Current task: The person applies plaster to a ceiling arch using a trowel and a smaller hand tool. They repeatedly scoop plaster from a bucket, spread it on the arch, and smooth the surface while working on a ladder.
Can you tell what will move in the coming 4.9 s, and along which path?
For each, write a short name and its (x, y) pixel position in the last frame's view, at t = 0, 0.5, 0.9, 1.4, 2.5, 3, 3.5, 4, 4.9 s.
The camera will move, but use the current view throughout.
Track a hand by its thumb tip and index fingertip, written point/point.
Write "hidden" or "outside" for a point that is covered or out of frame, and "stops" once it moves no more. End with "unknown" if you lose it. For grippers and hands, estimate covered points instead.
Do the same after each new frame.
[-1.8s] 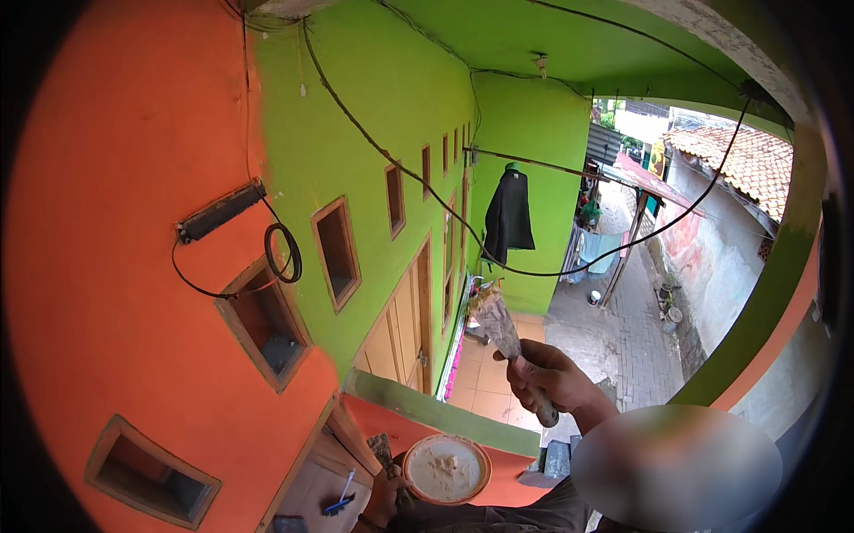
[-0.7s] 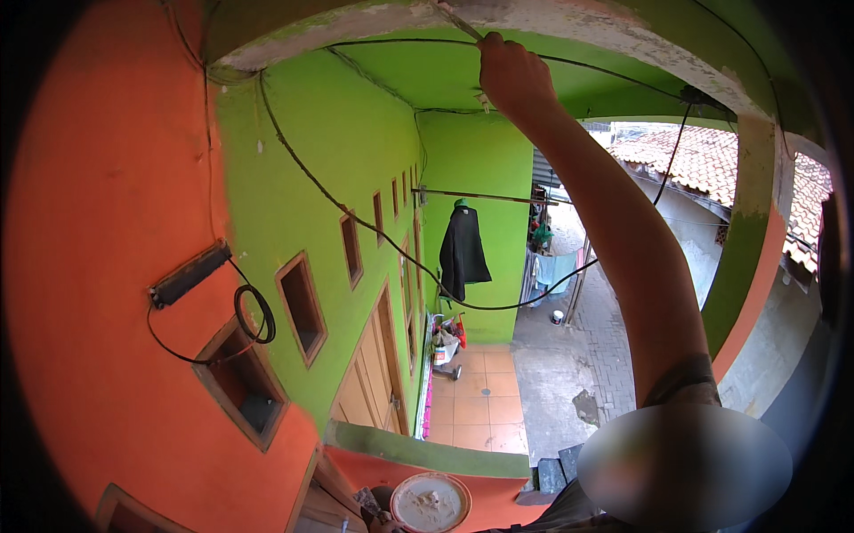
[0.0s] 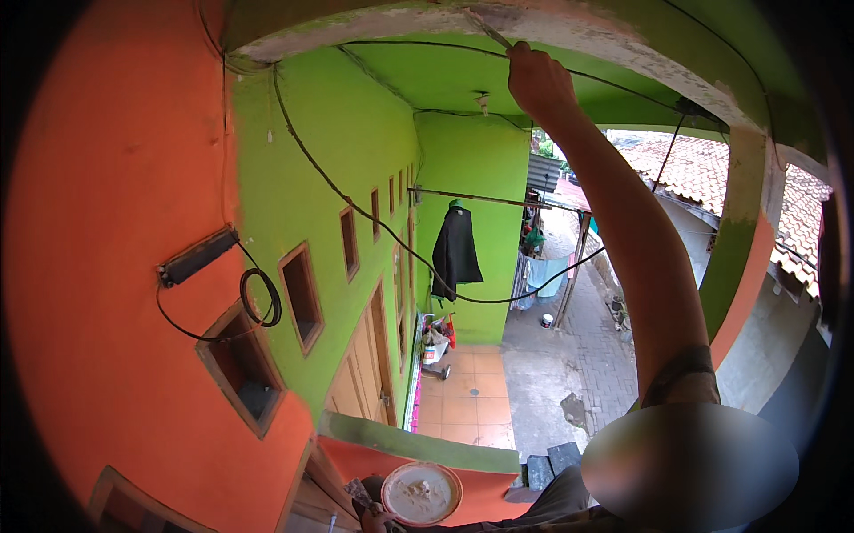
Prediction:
putty knife with wooden handle: (506, 44) (440, 37) (526, 55) (507, 23) (536, 39) (525, 61) (548, 62) (588, 83) (565, 65)
right hand: (521, 61)/(525, 61) (462, 62)/(466, 63) (537, 73)/(538, 72) (528, 41)/(518, 35) (545, 44)/(555, 44) (537, 69)/(545, 75) (556, 69)/(573, 79) (594, 88)/(604, 101) (570, 74)/(580, 88)

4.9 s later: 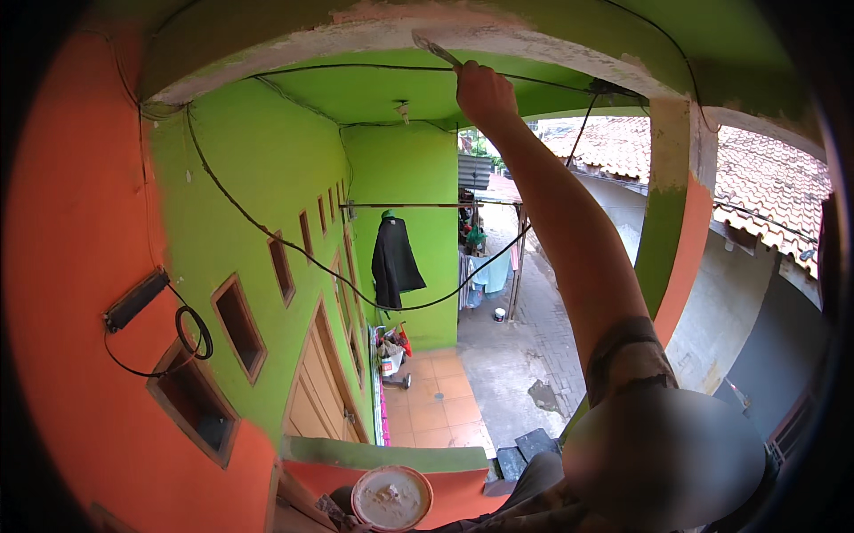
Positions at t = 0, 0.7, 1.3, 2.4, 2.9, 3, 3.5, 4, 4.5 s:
putty knife with wooden handle: (454, 61) (551, 41) (542, 49) (566, 49) (574, 38) (592, 48) (560, 39) (580, 119) (578, 45)
right hand: (459, 69)/(471, 81) (556, 49)/(570, 55) (544, 57)/(555, 63) (571, 54)/(583, 58) (585, 45)/(591, 51) (601, 52)/(610, 57) (572, 48)/(579, 50) (572, 100)/(560, 106) (594, 31)/(585, 25)

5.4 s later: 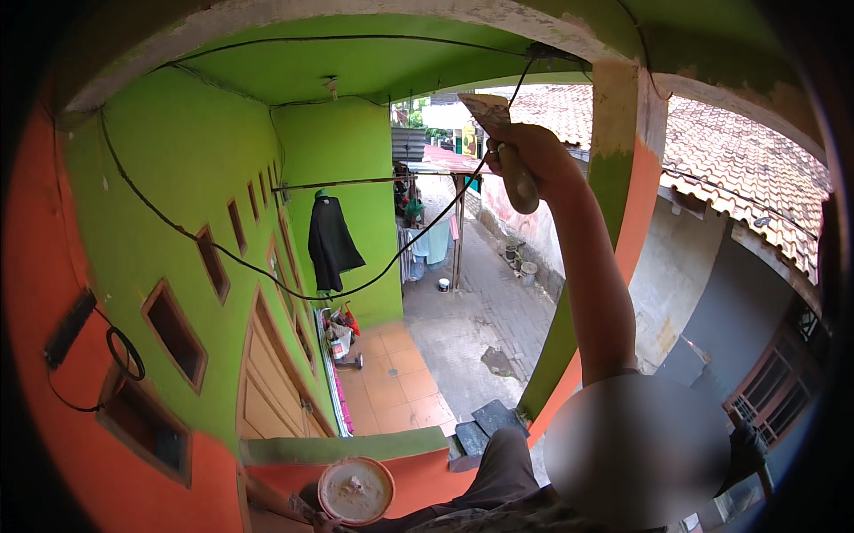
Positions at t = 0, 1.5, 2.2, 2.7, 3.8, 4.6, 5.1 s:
putty knife with wooden handle: (504, 147) (536, 32) (409, 456) (390, 460) (360, 470) (361, 484) (374, 423)
plaster-crusted metal scraper: (304, 513) (308, 523) (322, 497) (336, 503) (328, 501) (310, 498) (295, 523)
round orange-rimmed plaster container: (356, 490) (352, 499) (357, 471) (355, 471) (352, 479) (348, 481) (328, 493)
left hand: (325, 511)/(331, 519) (333, 526)/(326, 530) (352, 498)/(338, 496) (368, 506)/(353, 506) (359, 508)/(344, 507) (345, 506)/(326, 505) (319, 518)/(309, 520)
right hand: (489, 139)/(488, 139) (566, 27)/(536, 20) (414, 458)/(420, 461) (389, 461)/(403, 463) (373, 470)/(384, 471) (385, 485)/(387, 482) (379, 422)/(380, 431)

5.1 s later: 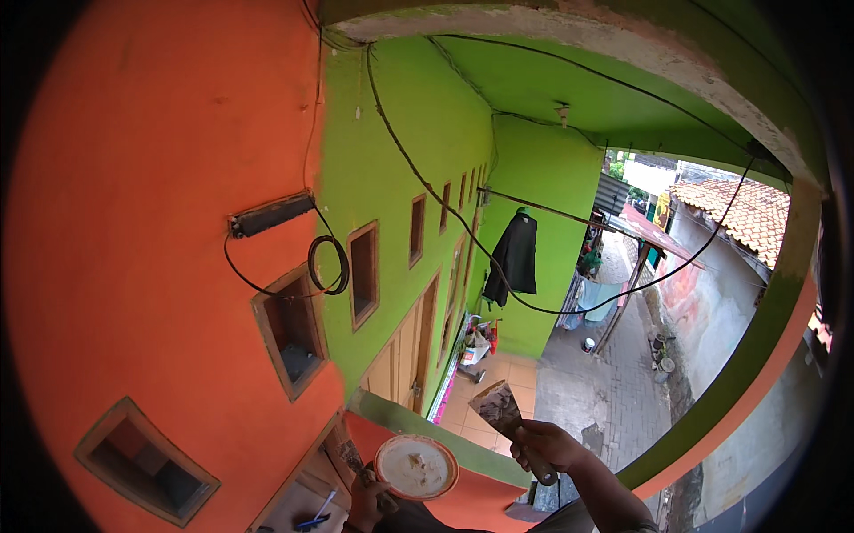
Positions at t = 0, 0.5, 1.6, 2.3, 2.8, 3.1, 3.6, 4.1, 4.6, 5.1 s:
putty knife with wooden handle: (514, 430) (522, 408) (453, 62) (484, 58) (469, 43) (517, 38) (569, 89) (513, 33) (559, 92) (493, 54)
right hand: (520, 432)/(513, 440) (513, 424)/(513, 416) (471, 83)/(475, 81) (492, 79)/(496, 79) (479, 56)/(482, 60) (519, 45)/(548, 58) (570, 98)/(595, 111) (515, 40)/(544, 46) (560, 104)/(578, 109) (495, 63)/(506, 74)

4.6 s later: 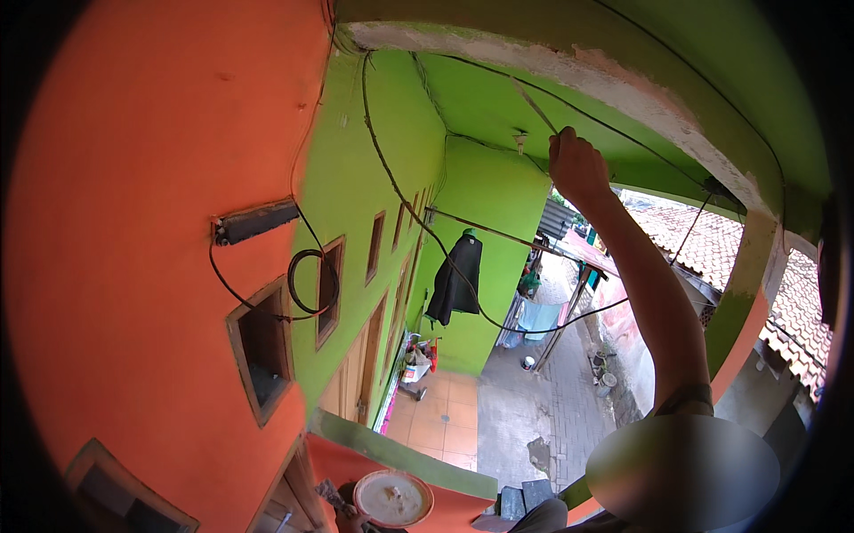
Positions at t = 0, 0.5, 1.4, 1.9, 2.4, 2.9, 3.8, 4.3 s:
putty knife with wooden handle: (551, 127) (493, 82) (553, 107) (519, 81) (585, 94) (593, 163) (577, 150) (591, 84)
right hand: (551, 138)/(565, 144) (495, 91)/(501, 102) (553, 124)/(553, 109) (526, 90)/(526, 98) (588, 103)/(616, 130) (595, 164)/(609, 178) (559, 160)/(568, 179) (592, 71)/(595, 73)

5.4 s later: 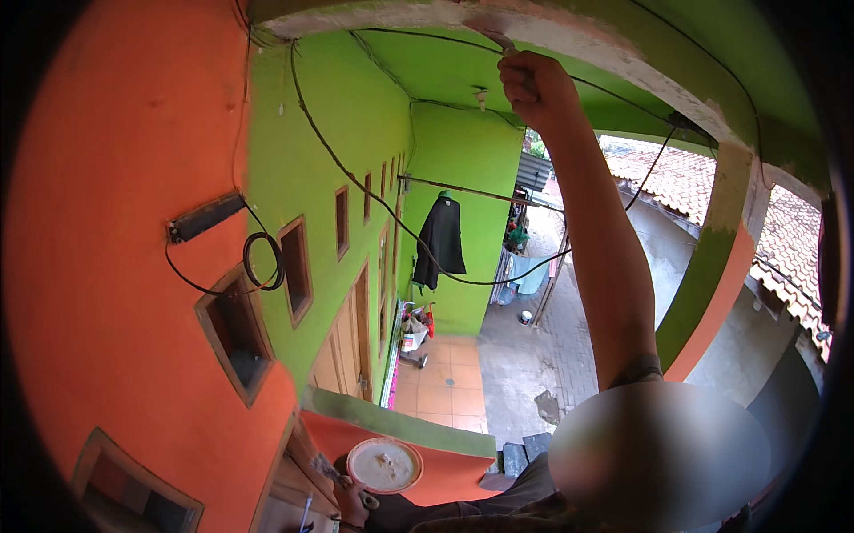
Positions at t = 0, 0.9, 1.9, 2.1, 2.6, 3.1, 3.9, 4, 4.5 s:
putty knife with wooden handle: (508, 49) (574, 114) (672, 107) (637, 122) (659, 113) (651, 99) (669, 151) (680, 142) hidden
plaster-crusted metal scraper: (338, 478) (336, 480) (335, 477) (337, 474) (338, 477) (338, 478) (339, 474) (339, 476) (322, 468)
right hand: (508, 55)/(518, 57) (573, 123)/(580, 123) (695, 112)/(693, 119) (643, 129)/(641, 130) (656, 129)/(655, 128) (653, 107)/(655, 108) (678, 162)/(670, 161) (677, 148)/(679, 157) (637, 51)/(637, 53)

